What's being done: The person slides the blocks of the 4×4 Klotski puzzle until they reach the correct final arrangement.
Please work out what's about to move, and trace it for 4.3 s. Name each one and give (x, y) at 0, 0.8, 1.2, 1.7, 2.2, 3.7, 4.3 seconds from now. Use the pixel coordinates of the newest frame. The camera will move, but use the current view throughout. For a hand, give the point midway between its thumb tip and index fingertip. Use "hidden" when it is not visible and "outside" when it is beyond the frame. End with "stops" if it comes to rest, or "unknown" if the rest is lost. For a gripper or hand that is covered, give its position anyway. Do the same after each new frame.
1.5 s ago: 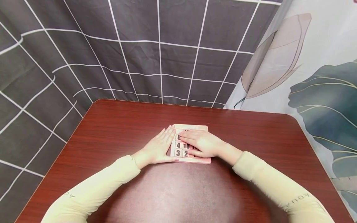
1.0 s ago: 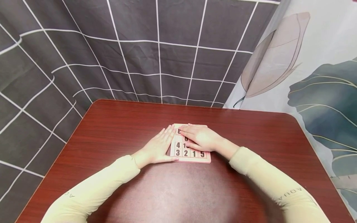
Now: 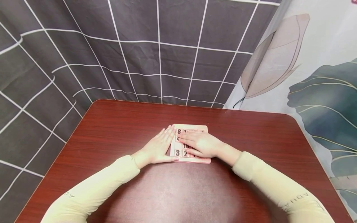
wooden number 3 tile: (177, 153) (178, 152) (178, 146) stops
wooden number 2 tile: (185, 154) (185, 154) (185, 154) (185, 154) (182, 154) (178, 153) (178, 153)
right hand: (184, 146) (186, 160) (185, 153) (192, 160) (189, 162) (193, 164) (209, 164)

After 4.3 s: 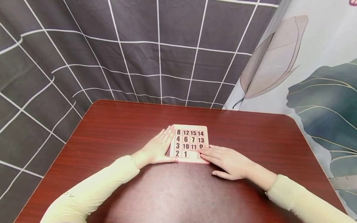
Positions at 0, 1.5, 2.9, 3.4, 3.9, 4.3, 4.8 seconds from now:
wooden number 5 tile: (201, 155) (194, 154) stops
wooden number 9 tile: (201, 147) (201, 148) (202, 155) stops
right hand: (208, 164) (208, 159) (207, 152) (208, 156) (208, 143) (208, 147) (206, 147)

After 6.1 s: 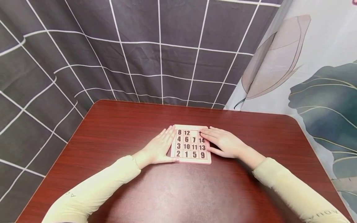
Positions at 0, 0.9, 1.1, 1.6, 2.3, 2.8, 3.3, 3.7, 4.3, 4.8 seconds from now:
wooden number 8 tile: (180, 133) (180, 133) (180, 133) (180, 133) (186, 132) hidden hidden hidden (187, 132) (187, 132)
wooden number 4 tile: (179, 139) (179, 139) (179, 139) (179, 139) (179, 139) (179, 139) (179, 138) (179, 132) stops
wooden number 12 tile: (187, 133) (191, 133) (195, 133) hidden hidden hidden hidden hidden (194, 133) (194, 133)
right hand: (206, 142) (197, 141) (201, 141) (190, 141) (191, 141) (189, 144) (185, 146) (185, 139) (186, 150) (186, 151)

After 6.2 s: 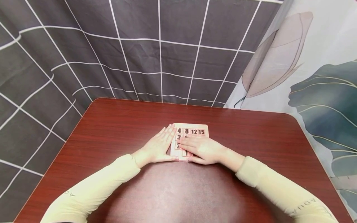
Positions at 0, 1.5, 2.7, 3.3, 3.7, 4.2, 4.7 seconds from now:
wooden number 1 tile: (186, 154) (185, 152) (178, 152) stops
wooden number 5 tile: (194, 153) (194, 153) (194, 153) (194, 153) (194, 153) (187, 152) (186, 152)
right hand: (186, 152) (191, 160) (189, 156) (203, 159) (203, 163) (194, 162) (204, 161)

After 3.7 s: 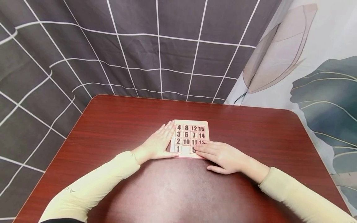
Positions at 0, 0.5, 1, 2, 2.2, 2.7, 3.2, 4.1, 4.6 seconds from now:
wooden number 5 tile: (194, 150) (187, 149) stops
wooden number 13 tile: (202, 142) hidden hidden hidden (201, 143) (202, 148) stops
right hand: (203, 160) (194, 159) (204, 158) (202, 158) (206, 154) (209, 157) (210, 160) (207, 153) (207, 141)

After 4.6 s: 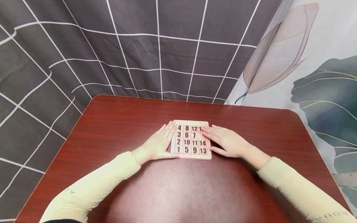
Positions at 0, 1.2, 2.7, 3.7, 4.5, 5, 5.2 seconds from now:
wooden number 4 tile: (180, 128) (180, 128) (180, 128) (180, 128) (187, 128) stops
right hand: (208, 142) (203, 138) (193, 134) (192, 134) (192, 135) (188, 140) (186, 141)

